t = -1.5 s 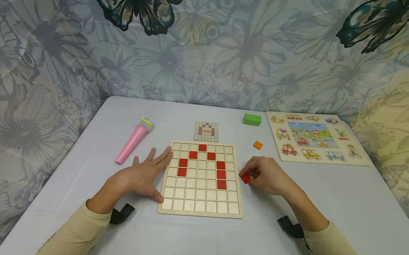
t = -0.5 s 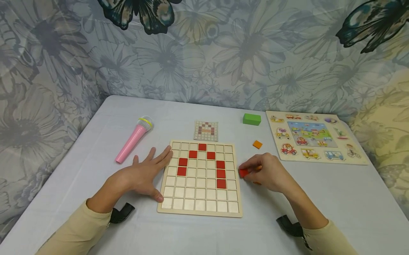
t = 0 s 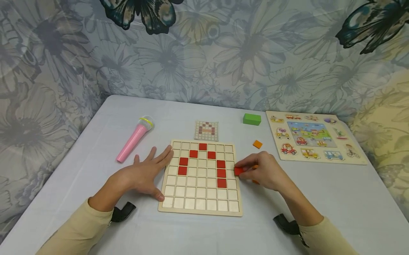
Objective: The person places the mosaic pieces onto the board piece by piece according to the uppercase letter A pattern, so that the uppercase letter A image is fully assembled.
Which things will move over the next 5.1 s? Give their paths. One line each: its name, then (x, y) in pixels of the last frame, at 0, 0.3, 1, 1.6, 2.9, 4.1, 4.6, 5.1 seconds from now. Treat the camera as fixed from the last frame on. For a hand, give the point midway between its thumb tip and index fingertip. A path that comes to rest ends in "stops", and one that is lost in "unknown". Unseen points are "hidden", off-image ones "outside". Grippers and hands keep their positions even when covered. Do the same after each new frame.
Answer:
red square mosaic tile: (239, 171) (230, 171) (212, 173) (192, 178) (182, 180) stops
right hand: (243, 172) (235, 173) (216, 175) (196, 181) (187, 183) (198, 179) (226, 169) (251, 161)

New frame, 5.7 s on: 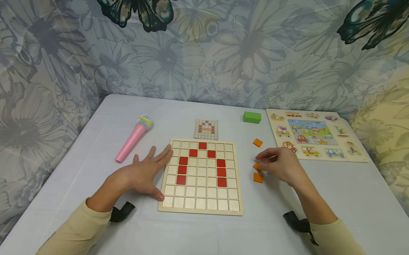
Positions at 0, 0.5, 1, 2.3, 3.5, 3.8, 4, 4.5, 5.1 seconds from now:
orange square mosaic tile: (257, 166) (258, 167) (259, 166) (253, 161) (223, 163) (216, 163) (211, 165) (201, 169) (193, 170)
right hand: (262, 164) (264, 168) (265, 168) (257, 162) (230, 164) (222, 165) (216, 167) (206, 170) (197, 173)

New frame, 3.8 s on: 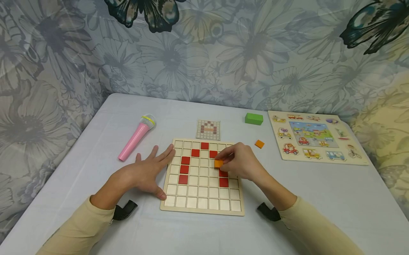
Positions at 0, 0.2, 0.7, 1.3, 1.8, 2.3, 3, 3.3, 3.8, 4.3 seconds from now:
orange square mosaic tile: (219, 164) (213, 165) (203, 169) (195, 170) stops
right hand: (224, 165) (218, 168) (208, 170) (200, 172) (199, 172) (199, 172) (205, 167) (216, 159) (235, 146) (250, 137)

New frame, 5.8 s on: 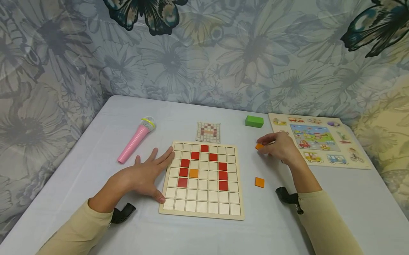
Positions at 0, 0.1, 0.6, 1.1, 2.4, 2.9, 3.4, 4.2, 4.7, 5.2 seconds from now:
orange square mosaic tile: (259, 147) (260, 147) (260, 149) (259, 149) (248, 148) (240, 151) (228, 157) (213, 167) (207, 171) (204, 174)
right hand: (264, 148) (263, 149) (264, 151) (263, 151) (253, 150) (245, 152) (234, 159) (217, 169) (212, 174) (209, 176)

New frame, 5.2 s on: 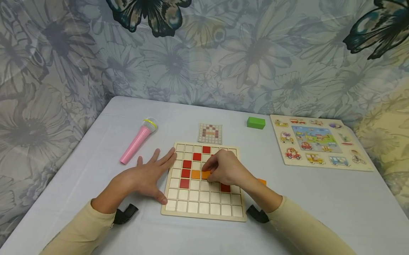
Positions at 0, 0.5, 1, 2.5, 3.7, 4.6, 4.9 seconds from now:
right hand: (211, 177) (210, 178) (210, 178) (230, 174) (268, 178) (268, 187) (267, 186)

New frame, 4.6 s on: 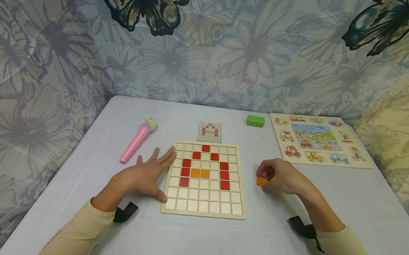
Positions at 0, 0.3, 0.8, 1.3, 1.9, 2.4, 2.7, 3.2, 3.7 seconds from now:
orange square mosaic tile: (261, 181) (261, 181) (260, 181) (258, 177) (255, 172) (249, 170) (242, 170) (231, 171) (222, 172)
right hand: (267, 185) (266, 184) (265, 185) (264, 181) (261, 175) (253, 173) (246, 173) (235, 174) (227, 175)

